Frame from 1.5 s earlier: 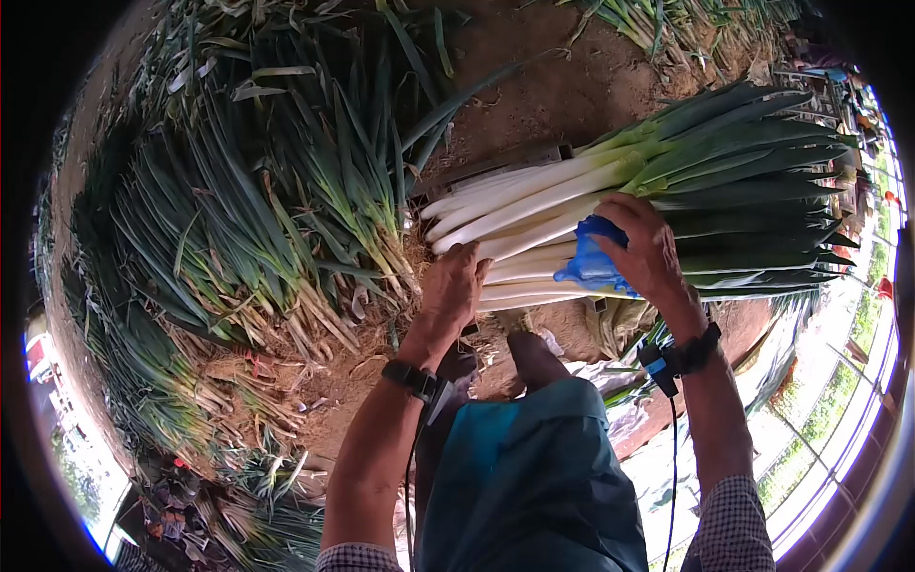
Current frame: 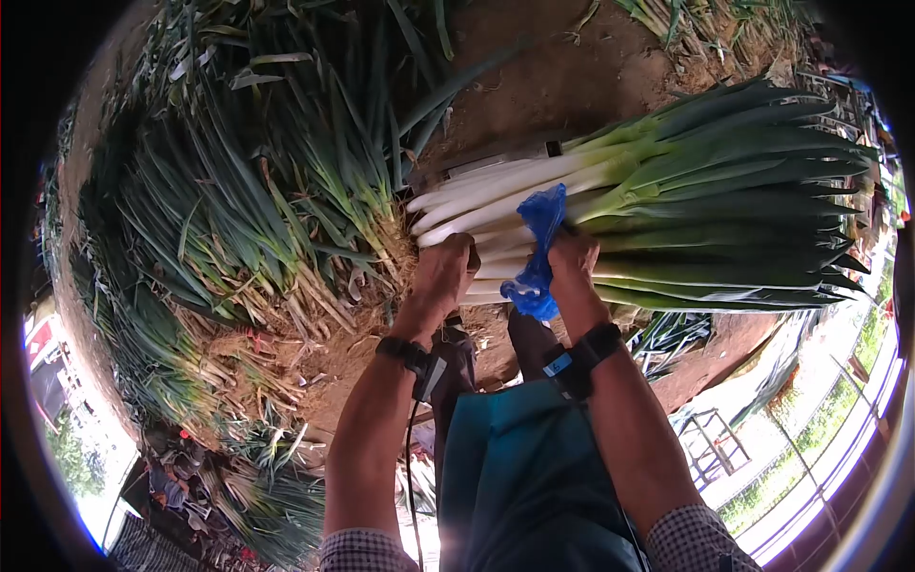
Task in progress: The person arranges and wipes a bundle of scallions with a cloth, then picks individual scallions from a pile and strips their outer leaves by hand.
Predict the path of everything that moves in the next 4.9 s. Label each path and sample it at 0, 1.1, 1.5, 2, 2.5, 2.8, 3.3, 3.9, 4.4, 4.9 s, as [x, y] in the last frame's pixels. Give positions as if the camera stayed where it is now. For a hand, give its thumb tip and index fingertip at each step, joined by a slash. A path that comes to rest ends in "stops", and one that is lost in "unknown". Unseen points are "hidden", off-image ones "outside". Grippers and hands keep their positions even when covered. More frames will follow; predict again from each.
blue cloth: [538, 255] [585, 305] [578, 308] [581, 310] [578, 311] [575, 307] [612, 298] [638, 320] [632, 311] [634, 310]
peeled white-stemmed scallion: [593, 249] [637, 248] [618, 258] [619, 261] [618, 261] [613, 260] [622, 254] [645, 299] [639, 291] [637, 292]
left hand: [466, 257]/[468, 251] [447, 373]/[445, 349] [454, 365]/[451, 362] [435, 335]/[438, 338] [466, 319]/[463, 315] [464, 362]/[458, 335] [452, 383]/[442, 363] [469, 391]/[457, 376] [462, 379]/[451, 382] [453, 374]/[446, 354]
right hand: [545, 217]/[543, 231] [554, 305]/[562, 283] [549, 309]/[564, 276] [574, 315]/[567, 286] [560, 315]/[562, 298] [567, 310]/[567, 280] [598, 281]/[582, 269] [636, 314]/[621, 290] [621, 308]/[615, 287] [638, 300]/[624, 280]

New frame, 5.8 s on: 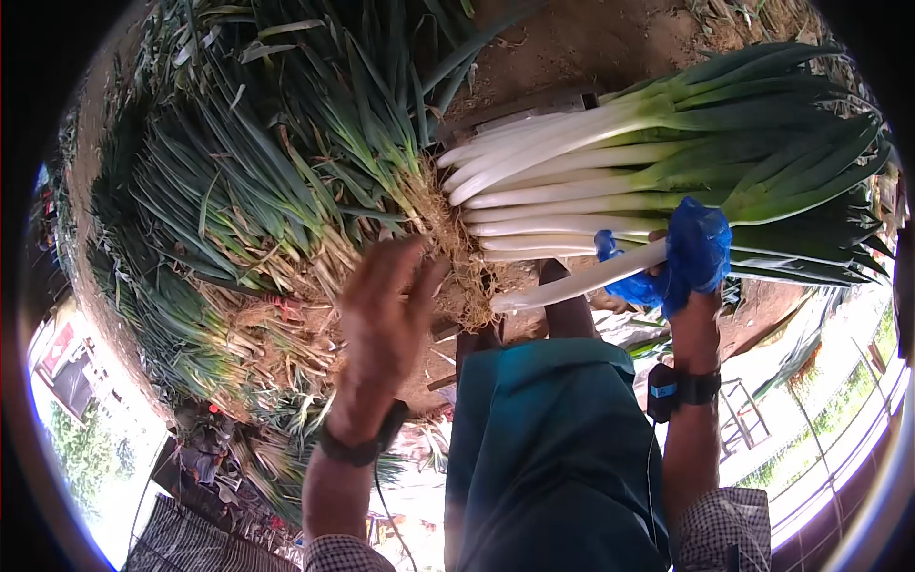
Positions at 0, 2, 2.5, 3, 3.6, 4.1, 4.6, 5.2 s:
blue cloth: [689, 255] [667, 179] [587, 192] [585, 177] [709, 143] [715, 140] [669, 154] [671, 140]
peeled white-stemmed scallion: [693, 236] [676, 200] [661, 204] [627, 198] [630, 181] [625, 170] hidden hidden
left hand: [443, 266]/[424, 237] [500, 245]/[496, 238] [507, 239]/[493, 231] [486, 228]/[475, 222] [461, 210]/[461, 212] [453, 204]/[423, 192] [501, 165]/[474, 142] [502, 167]/[473, 140]
right hand: [686, 251]/[676, 223] [681, 167]/[692, 151] [608, 191]/[603, 188] [602, 178]/[602, 163] [657, 165]/[645, 148] [664, 166]/[656, 158] [673, 160]/[654, 145] [688, 138]/[686, 123]

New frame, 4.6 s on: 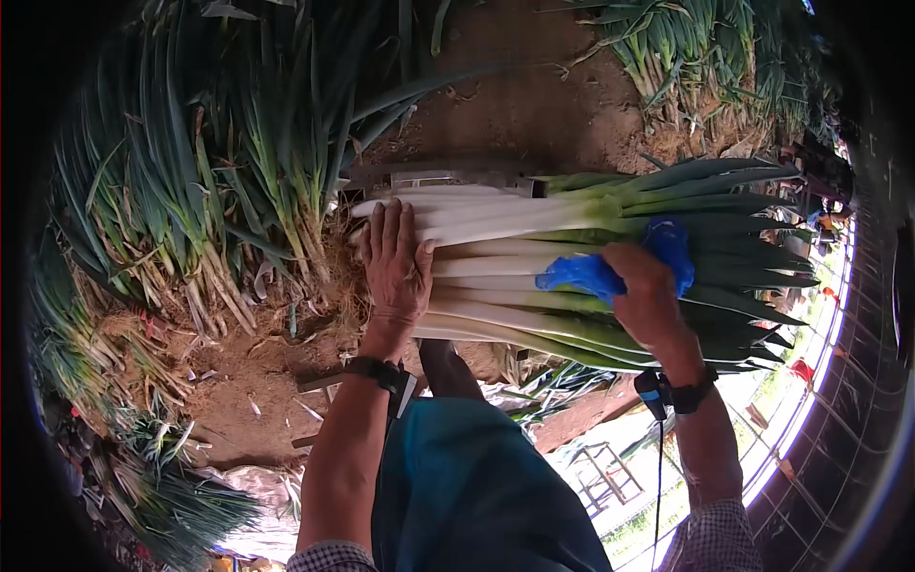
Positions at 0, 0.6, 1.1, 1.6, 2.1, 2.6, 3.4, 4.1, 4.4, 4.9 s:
blue cloth: [615, 269] [611, 249] [630, 231] [593, 214] [581, 217] [585, 223] [586, 210] [585, 227] [581, 217] [586, 216]
left hand: [428, 237]/[405, 202] [428, 239]/[403, 199] [471, 214]/[444, 180] [461, 220]/[452, 197] [359, 252]/[345, 228] [343, 255]/[350, 226] [444, 297]/[437, 272] [425, 278]/[415, 254] [397, 281]/[382, 257] [423, 202]/[398, 174]
right hand: [616, 275]/[603, 258] [628, 250]/[632, 236] [657, 225]/[664, 214] [593, 241]/[602, 203] [577, 249]/[598, 203] [585, 257]/[603, 207] [588, 247]/[599, 200] [582, 280]/[593, 218] [578, 269]/[591, 207] [575, 270]/[593, 208]

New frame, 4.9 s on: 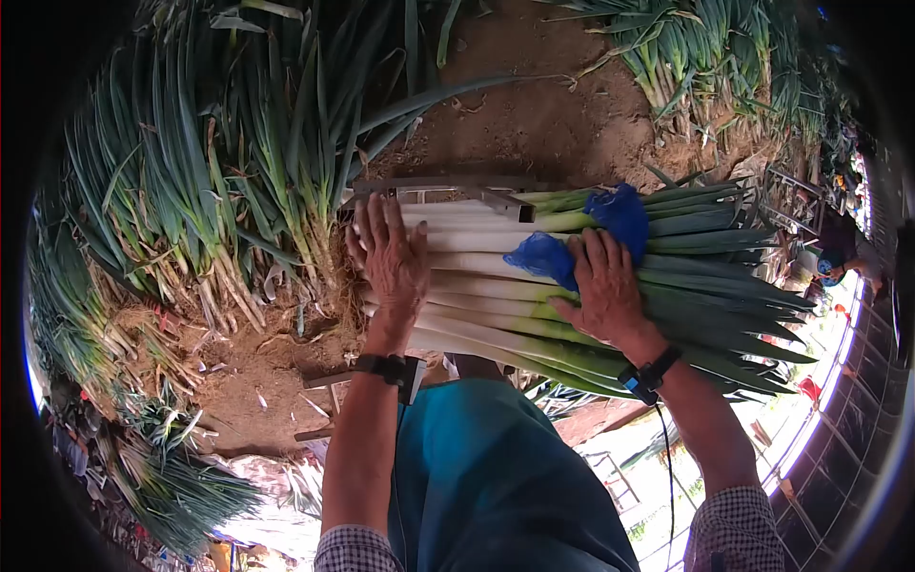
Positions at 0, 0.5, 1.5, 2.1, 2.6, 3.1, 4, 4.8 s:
blue cloth: [572, 240] [569, 234] [566, 233] [572, 233] [597, 239] [625, 239] [540, 316] [528, 326]
left hand: [413, 224]/[391, 197] [426, 279]/[390, 250] [468, 285]/[437, 252] [458, 277]/[447, 250] [455, 273]/[449, 262] [451, 271]/[446, 260] [451, 271]/[446, 262] [459, 271]/[428, 254]
right hand: [559, 293]/[579, 233] [558, 292]/[576, 232] [551, 290]/[576, 227] [577, 266]/[581, 231] [598, 290]/[589, 271] [614, 279]/[625, 272] [529, 389]/[526, 374] [593, 267]/[598, 248]

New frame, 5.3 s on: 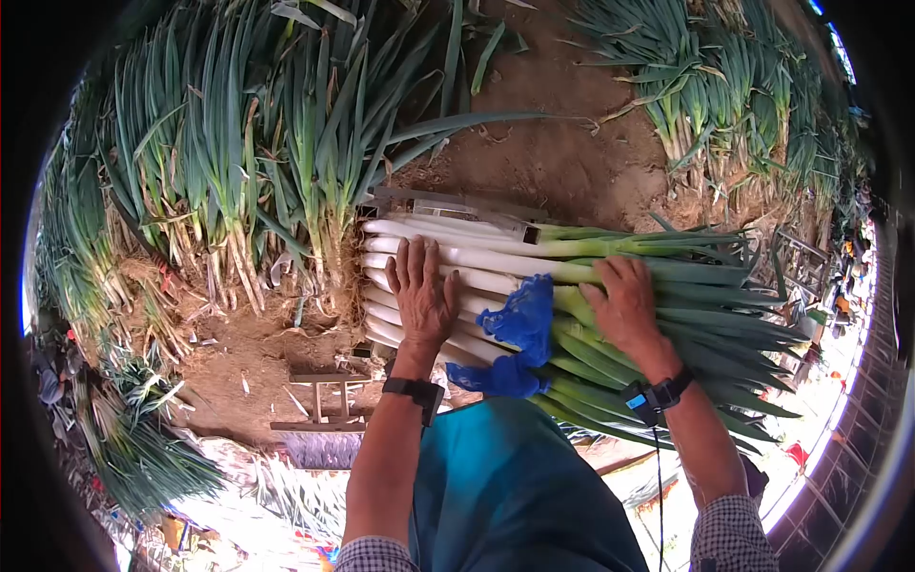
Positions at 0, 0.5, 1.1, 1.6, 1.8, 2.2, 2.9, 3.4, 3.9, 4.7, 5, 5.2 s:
blue cloth: [518, 337] [518, 337] [497, 342] [493, 342] [488, 337] [505, 334] stops
thick leafy scallion: hidden hidden [231, 215] [231, 215] [231, 215] [231, 215] [228, 236] [179, 250] [198, 226] [144, 233] [126, 255] [127, 282]
slender leafy scallion: hidden hidden hidden hidden hidden hidden [286, 221] [258, 222] [294, 188] [209, 147] [162, 205] [162, 205]
left hand: [454, 275]/[432, 241] [456, 271]/[430, 235] [443, 287]/[413, 251] [393, 400]/[382, 373] [300, 401]/[295, 382] [211, 451]/[210, 440] [204, 383]/[200, 369] [226, 351]/[233, 345] [228, 332]/[240, 333] [182, 340]/[192, 341] [175, 379]/[188, 382] [177, 410]/[193, 413]
right hand: [589, 287]/[597, 266] [567, 304]/[577, 279] [520, 342]/[515, 326] [509, 297]/[519, 278] [445, 356]/[458, 343] [289, 256]/[300, 258] [234, 279]/[251, 270] [198, 276]/[208, 272] [236, 246]/[245, 248] [118, 264]/[125, 257] [180, 273]/[201, 273] [181, 285]/[195, 290]

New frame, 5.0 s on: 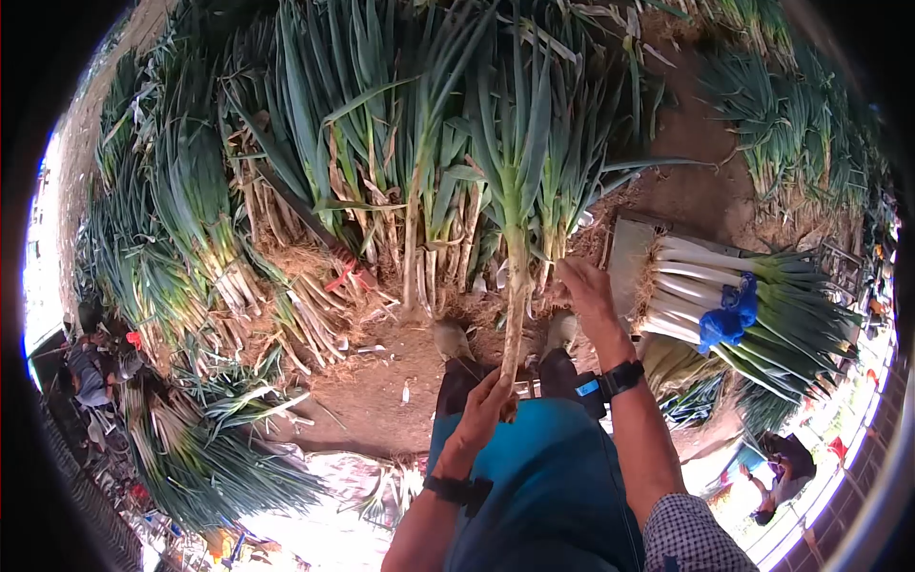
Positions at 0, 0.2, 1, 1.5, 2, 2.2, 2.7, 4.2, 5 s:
thick leafy scallion: [516, 229] [521, 261] [484, 269] [463, 314] [525, 308] [559, 301] hidden [522, 408] outside
scallion outer leaf: hidden hidden hidden hidden [417, 284] [462, 301] hidden [321, 379] hidden
left hand: [509, 378]/[519, 381] [505, 414]/[515, 415] [481, 430]/[484, 420] [448, 342]/[465, 348] [432, 357]/[438, 363] [466, 376]/[469, 383] [517, 396]/[488, 371] [374, 492]/[388, 469] [525, 546]/[500, 490]
right hand: [560, 262]/[555, 265] [535, 275]/[522, 283] [517, 253]/[504, 271] [475, 308]/[469, 303] [528, 314]/[520, 305] [546, 313]/[536, 308] [587, 325]/[578, 305] [770, 436]/[787, 421] unknown

